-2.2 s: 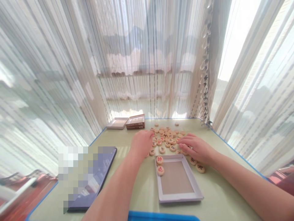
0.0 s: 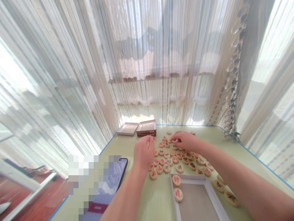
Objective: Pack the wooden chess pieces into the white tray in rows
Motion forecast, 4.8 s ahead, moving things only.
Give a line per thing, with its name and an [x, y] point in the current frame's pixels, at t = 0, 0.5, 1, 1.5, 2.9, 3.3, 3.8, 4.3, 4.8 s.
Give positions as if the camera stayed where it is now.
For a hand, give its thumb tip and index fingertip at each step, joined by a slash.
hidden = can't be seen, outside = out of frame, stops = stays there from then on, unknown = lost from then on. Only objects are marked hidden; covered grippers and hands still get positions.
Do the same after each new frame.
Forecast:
left hand: [152, 138]/[156, 141] [153, 139]/[156, 144] [156, 141]/[157, 147] [158, 142]/[158, 149] [163, 146]/[162, 151] [165, 146]/[164, 152] [165, 147]/[163, 154] stops
right hand: [176, 145]/[172, 145] [173, 152]/[171, 149] [170, 143]/[165, 142] [175, 139]/[168, 138] [172, 139]/[169, 139] [178, 137]/[174, 133] [173, 139]/[172, 140] [170, 142]/[172, 142] [183, 136]/[176, 133]

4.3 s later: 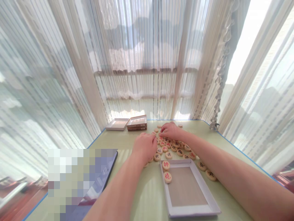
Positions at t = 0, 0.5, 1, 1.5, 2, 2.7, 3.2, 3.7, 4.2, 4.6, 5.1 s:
right hand: [160, 134]/[162, 134] [171, 128]/[165, 126] [173, 131]/[169, 128] [172, 132]/[171, 129] [175, 131]/[174, 131] [175, 131]/[175, 130] [173, 132]/[170, 128] [177, 137]/[177, 135] [179, 130]/[178, 128] [181, 128]/[178, 126] [177, 126]/[175, 127]

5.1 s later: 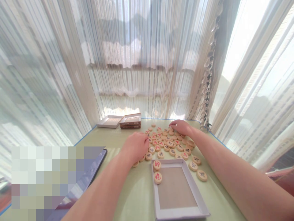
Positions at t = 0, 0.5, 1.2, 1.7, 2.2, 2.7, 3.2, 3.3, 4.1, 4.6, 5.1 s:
left hand: [149, 138]/[146, 146] [146, 136]/[146, 142] [128, 126]/[133, 127] [131, 126]/[135, 129] [133, 126]/[138, 131] [136, 127]/[139, 134] [138, 128]/[139, 134] [138, 128]/[139, 135] [135, 128]/[138, 134] [136, 128]/[138, 134] [133, 127]/[137, 133]
right hand: [171, 126]/[169, 127] [171, 129]/[170, 129] [169, 131]/[171, 131] [167, 133]/[168, 131] [167, 135]/[170, 132] [172, 136]/[171, 133] [171, 137]/[172, 135] [171, 137]/[173, 135] [167, 130]/[170, 129] [172, 132]/[173, 131] [171, 136]/[174, 130]

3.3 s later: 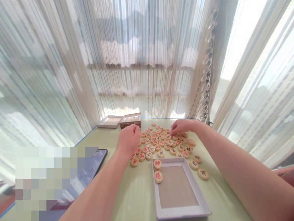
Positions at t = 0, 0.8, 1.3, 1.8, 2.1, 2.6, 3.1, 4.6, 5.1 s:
right hand: [171, 135]/[174, 134] [167, 129]/[171, 128] [172, 131]/[173, 130] [172, 135]/[175, 129] [170, 132]/[173, 129] [159, 127]/[156, 124] [153, 130]/[151, 127] [156, 127]/[154, 125] [158, 127]/[156, 127]

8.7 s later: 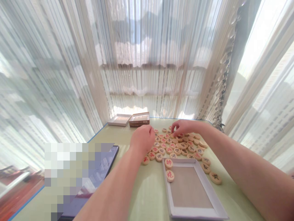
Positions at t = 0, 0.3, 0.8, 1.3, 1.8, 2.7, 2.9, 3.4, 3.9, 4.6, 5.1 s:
round wooden chess piece with red character: [169, 163] [169, 163] [169, 163] [169, 163] [169, 163] [169, 172] [170, 176] [173, 179] stops
round wooden chess piece with red character: [170, 176] [170, 176] [170, 176] [170, 176] [170, 176] [170, 176] [174, 187] [177, 192] stops
round wooden chess piece with red character: hidden hidden [174, 132] [168, 123] hidden hidden hidden hidden [183, 166] [184, 170] hidden
round wooden chess piece with red character: hidden hidden hidden hidden hidden hidden hidden hidden [157, 152] [172, 153] [173, 164]
left hand: [152, 128]/[152, 136] [152, 129]/[152, 136] [152, 129]/[152, 136] [149, 128]/[149, 134] [148, 133]/[147, 137] [147, 132]/[147, 136] [147, 139]/[148, 142] [158, 150]/[151, 155] [160, 152]/[153, 154] [174, 152]/[170, 155] [165, 137]/[161, 142]
right hand: [174, 137]/[173, 134] [174, 138]/[173, 136] [177, 136]/[176, 135] [169, 127]/[167, 128] [172, 171]/[165, 164] [178, 175]/[169, 175] [177, 178]/[170, 179] [178, 189]/[173, 182] [179, 168]/[174, 168] [176, 154]/[172, 148] [175, 165]/[173, 161]

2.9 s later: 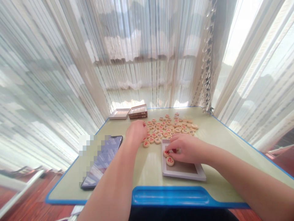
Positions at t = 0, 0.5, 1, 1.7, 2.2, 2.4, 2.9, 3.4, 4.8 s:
round wooden chess piece with red character: hidden hidden [154, 137] [166, 135] [168, 143] [166, 146] stops
left hand: [146, 127]/[147, 130] [155, 135]/[150, 140] [157, 137]/[152, 139] [168, 133]/[165, 137] [160, 123]/[158, 128] [163, 130]/[160, 138] [158, 132]/[157, 138] [159, 129]/[164, 125] [161, 129]/[162, 128]
right hand: [172, 154]/[166, 155] [172, 160]/[168, 156] [173, 146]/[169, 147] [170, 136]/[166, 131] [169, 144]/[168, 141] [168, 148]/[166, 147] [166, 147]/[164, 146] [167, 146]/[167, 145] [170, 145]/[174, 149]

